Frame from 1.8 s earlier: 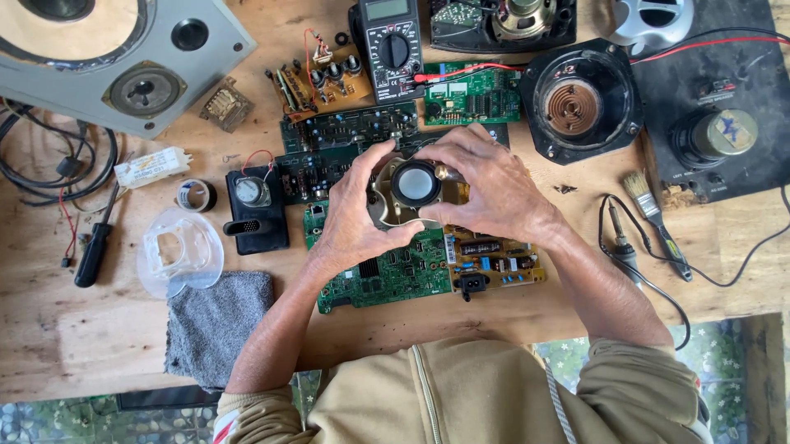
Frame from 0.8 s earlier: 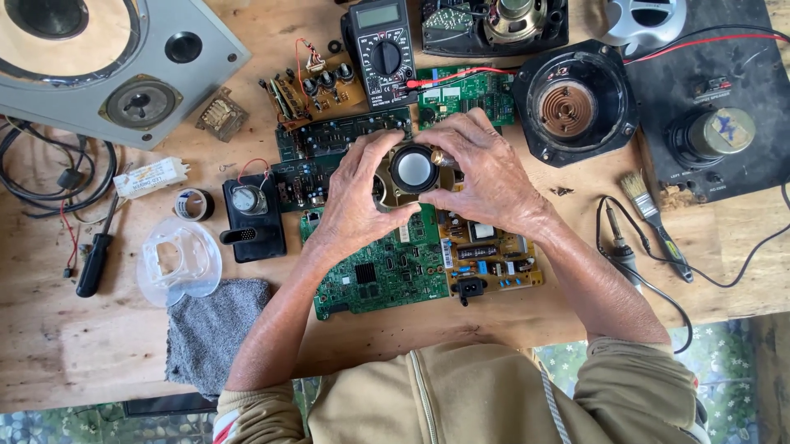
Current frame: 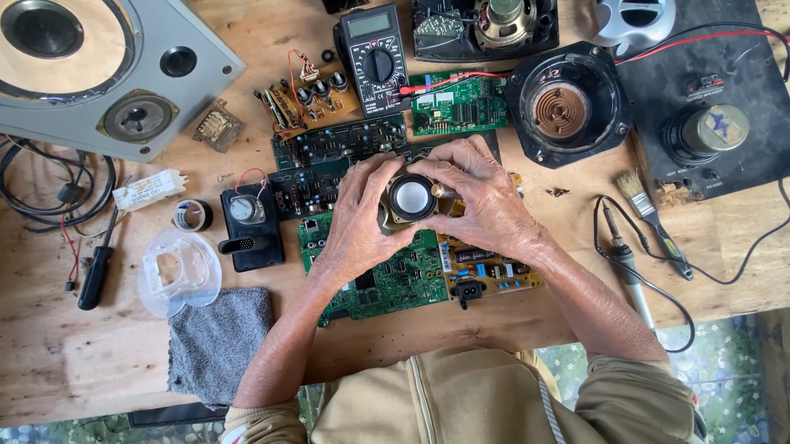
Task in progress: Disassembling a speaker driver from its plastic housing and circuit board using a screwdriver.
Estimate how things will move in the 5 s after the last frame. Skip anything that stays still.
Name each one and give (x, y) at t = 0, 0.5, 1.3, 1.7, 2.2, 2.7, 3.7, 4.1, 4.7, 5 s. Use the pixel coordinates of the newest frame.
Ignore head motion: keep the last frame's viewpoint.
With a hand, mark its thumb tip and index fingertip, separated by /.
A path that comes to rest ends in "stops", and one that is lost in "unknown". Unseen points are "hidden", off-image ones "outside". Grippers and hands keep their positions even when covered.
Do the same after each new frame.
small round speaker driver: (412, 197) (417, 186) (429, 167) (434, 165) (422, 197) (409, 210) (409, 204) (407, 206) (409, 202) (413, 201)
beige plastic speaker housing: (409, 207) (409, 202) (415, 200) (413, 208) (425, 224) stops
clear-handled screwdriver with brass cap: (441, 191) (452, 181) (475, 164) (490, 159) (464, 185) (445, 201) (444, 195) (442, 191) (461, 180) (463, 176)
left hand: (418, 223)/(403, 160) (423, 223)/(401, 162) (422, 228)/(404, 166) (422, 234)/(402, 170) (430, 251)/(399, 176) (415, 262)/(376, 171) (425, 245)/(411, 173) (418, 229)/(409, 186) (427, 220)/(409, 183) (433, 218)/(415, 183)
right hand: (412, 220)/(411, 167) (413, 218)/(423, 158) (422, 201)/(432, 133) (426, 204)/(431, 132) (422, 238)/(420, 171) (410, 243)/(409, 175) (422, 212)/(412, 175) (419, 204)/(411, 177) (426, 193)/(419, 172) (419, 197)/(424, 173)

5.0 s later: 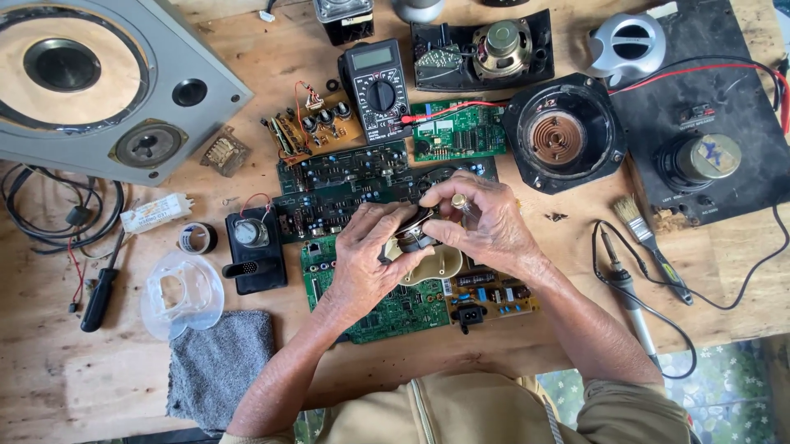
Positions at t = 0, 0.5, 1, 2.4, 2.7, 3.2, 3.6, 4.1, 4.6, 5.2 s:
small round speaker driver: (413, 229) (416, 229) (415, 236) (408, 234) (402, 228) (394, 218) (395, 222) (394, 223) (388, 213) (395, 222)
clear-handled screwdriver with brass cap: (462, 206) (470, 203) (454, 217) (533, 209) (525, 216) (515, 216) (501, 247) (490, 250) (480, 238) (493, 245)
left hand: (433, 246)/(415, 213) (430, 242)/(420, 209) (425, 242)/(420, 212) (428, 254)/(428, 203) (424, 256)/(423, 203) (407, 237)/(416, 193) (383, 218)/(409, 193) (383, 210)/(408, 190) (399, 237)/(402, 189) (407, 254)/(408, 199)
right hand: (419, 226)/(424, 202) (427, 226)/(430, 205) (419, 224)/(426, 209) (574, 193)/(523, 188) (538, 210)/(522, 212) (540, 210)/(527, 210) (512, 253)/(532, 244) (504, 257)/(526, 253) (488, 244)/(503, 240) (506, 237)/(511, 244)

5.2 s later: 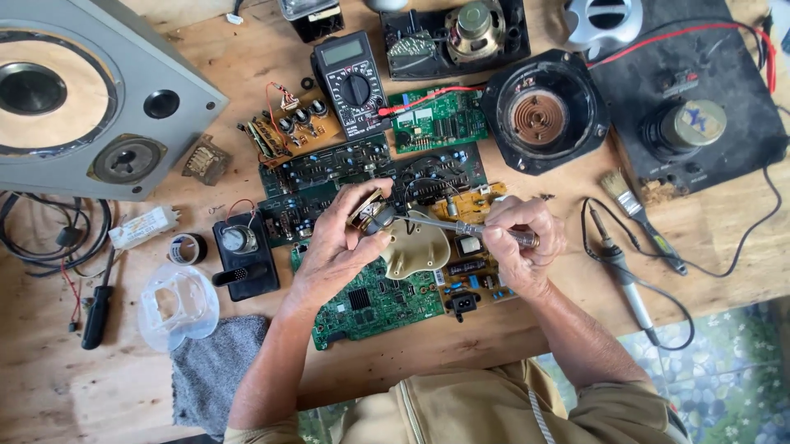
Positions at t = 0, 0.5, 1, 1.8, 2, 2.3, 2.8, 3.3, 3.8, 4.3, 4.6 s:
clear-handled screwdriver with brass cap: (473, 229) (464, 216) (459, 215) (464, 225) (472, 226) (480, 212) (460, 213) (464, 223) (482, 212) (597, 224) (576, 250)
left hand: (386, 244)/(385, 189) (390, 236)/(381, 190) (382, 228)/(377, 182) (385, 232)/(382, 182) (388, 238)/(388, 187) (388, 240)/(388, 190) (394, 234)/(395, 195) (390, 227)/(396, 198) (375, 226)/(393, 193) (359, 217)/(377, 187) (364, 222)/(386, 188)
right hand: (485, 221)/(491, 227) (488, 202)/(494, 217) (481, 207)/(485, 212) (473, 229)/(488, 218) (487, 224)/(503, 219) (498, 211)/(502, 204) (480, 207)/(483, 203) (476, 217)/(485, 211) (511, 208)/(521, 204) (616, 246)/(613, 233) (583, 260)/(583, 252)

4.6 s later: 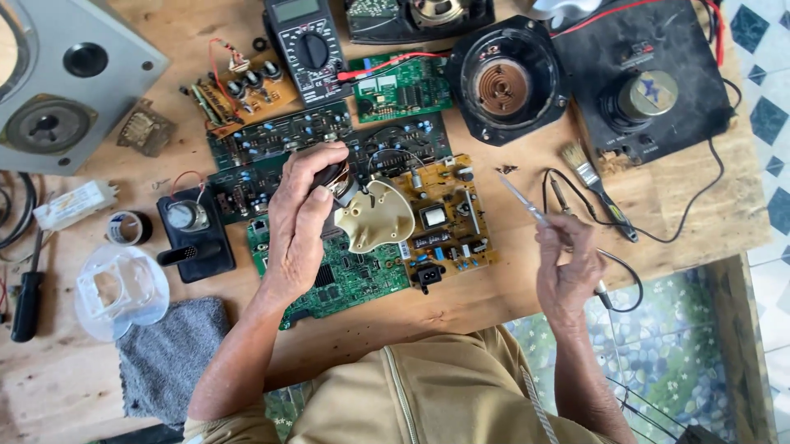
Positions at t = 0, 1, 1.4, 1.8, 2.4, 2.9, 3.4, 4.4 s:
small round speaker driver: (336, 183) (339, 193) (351, 187) (353, 193) (322, 166) (313, 186) (339, 125) (339, 163)
clear-handled screwdriver with brass cap: (538, 216) (504, 212) (499, 208) (493, 217) stops
left hand: (318, 192)/(342, 156) (320, 209)/(346, 175) (337, 198)/(343, 191) (356, 213)/(342, 196) (313, 183)/(308, 171) (367, 226)/(357, 177) (361, 209)/(364, 192) (364, 217)/(361, 208)
right hand: (545, 226)/(545, 218) (513, 232)/(518, 222) (509, 229)/(514, 218) (483, 213)/(487, 196) (319, 196)/(303, 147) (320, 194)/(307, 162) (334, 150)/(333, 136) (349, 183)/(336, 154)

